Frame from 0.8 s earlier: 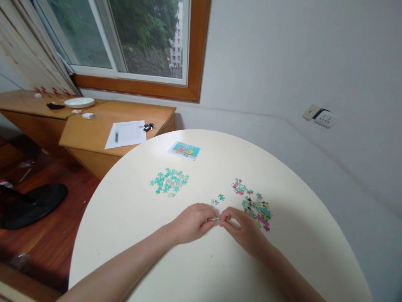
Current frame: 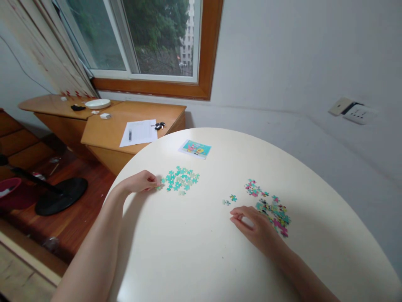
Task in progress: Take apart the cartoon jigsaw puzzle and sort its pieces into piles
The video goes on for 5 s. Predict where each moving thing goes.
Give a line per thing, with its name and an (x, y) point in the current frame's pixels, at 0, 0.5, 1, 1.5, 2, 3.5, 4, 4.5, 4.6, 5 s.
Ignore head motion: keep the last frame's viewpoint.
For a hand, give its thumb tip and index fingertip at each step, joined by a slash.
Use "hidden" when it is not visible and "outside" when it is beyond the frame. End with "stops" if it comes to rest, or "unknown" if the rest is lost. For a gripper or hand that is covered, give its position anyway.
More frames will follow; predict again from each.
left hand: (162, 185)/(151, 190) (165, 187)/(153, 190) (167, 186)/(152, 186) (173, 167)/(168, 173) (194, 181)/(190, 185) (218, 215)/(224, 215) (216, 212)/(221, 211) (215, 213)/(219, 209) stops
right hand: (235, 215)/(232, 215) (235, 215)/(232, 218) (240, 212)/(236, 215) (253, 203)/(258, 190) (249, 207)/(239, 196) (237, 213)/(232, 213) (246, 207)/(240, 206) (265, 201)/(256, 199) (273, 200)/(264, 199) (248, 215)/(247, 209)

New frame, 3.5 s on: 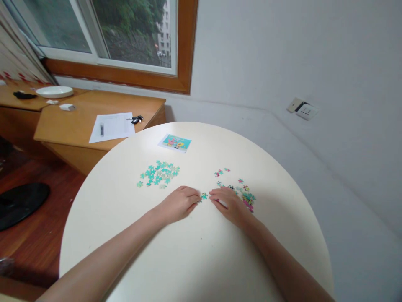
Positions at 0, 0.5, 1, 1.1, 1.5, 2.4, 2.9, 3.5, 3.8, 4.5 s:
left hand: (197, 203)/(203, 202) (195, 201)/(200, 199) (195, 201)/(198, 198) stops
right hand: (214, 199)/(210, 199) (221, 193)/(217, 193) (237, 186)/(230, 185) (243, 185)/(236, 184) (223, 200)/(223, 194) (211, 215)/(208, 217) (213, 210)/(212, 217) (214, 216)/(216, 218) (213, 217)/(220, 219) (219, 198)/(223, 202)

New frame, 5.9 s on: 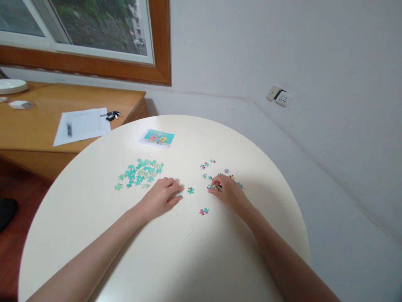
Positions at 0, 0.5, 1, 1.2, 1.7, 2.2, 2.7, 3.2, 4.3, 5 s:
blue and pink patterned puzzle piece: (210, 187) (209, 188) (205, 189) (205, 191) (204, 195) (204, 196) (204, 196) (204, 196) hidden hidden
left hand: (180, 197)/(182, 193) (181, 197)/(183, 193) (180, 197)/(182, 193) (180, 197)/(183, 194) (181, 197)/(184, 190) (180, 196)/(183, 190) (178, 198)/(181, 193) (177, 197)/(181, 196) (170, 227)/(175, 226) (172, 230)/(171, 218)
right hand: (211, 191)/(213, 187) (210, 192)/(212, 188) (207, 190)/(208, 190) (206, 190)/(204, 188) (205, 193)/(205, 194) (207, 191)/(205, 191) (209, 182)/(207, 184) (208, 183)/(204, 186) (213, 202)/(204, 199) (212, 203)/(213, 202)

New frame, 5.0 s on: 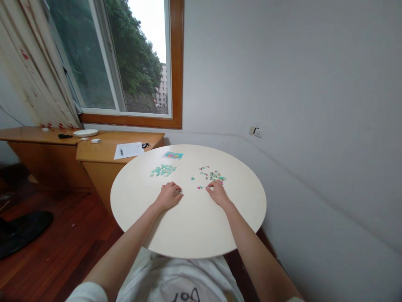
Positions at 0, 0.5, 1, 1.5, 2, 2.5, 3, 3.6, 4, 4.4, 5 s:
pink and teal puzzle piece: (200, 188) (200, 188) (200, 188) (192, 193) (191, 196) (191, 196) (191, 196) hidden hidden hidden hidden
pale green patterned puzzle piece: hidden hidden hidden hidden (178, 193) (179, 195) (180, 193) (188, 191) stops
left hand: (182, 195)/(181, 191) (181, 194)/(181, 192) (179, 195)/(181, 193) (179, 196)/(180, 194) (177, 190)/(177, 193) (179, 196)/(178, 196) (179, 196)/(178, 196) (190, 188)/(187, 189) stops
right hand: (207, 188)/(208, 188) (207, 188)/(209, 188) (200, 186)/(202, 186) (190, 186)/(191, 185) (191, 187)/(191, 185) (188, 188)/(188, 186) (187, 189)/(187, 188) (193, 184)/(193, 182) (189, 187)/(190, 185) stops

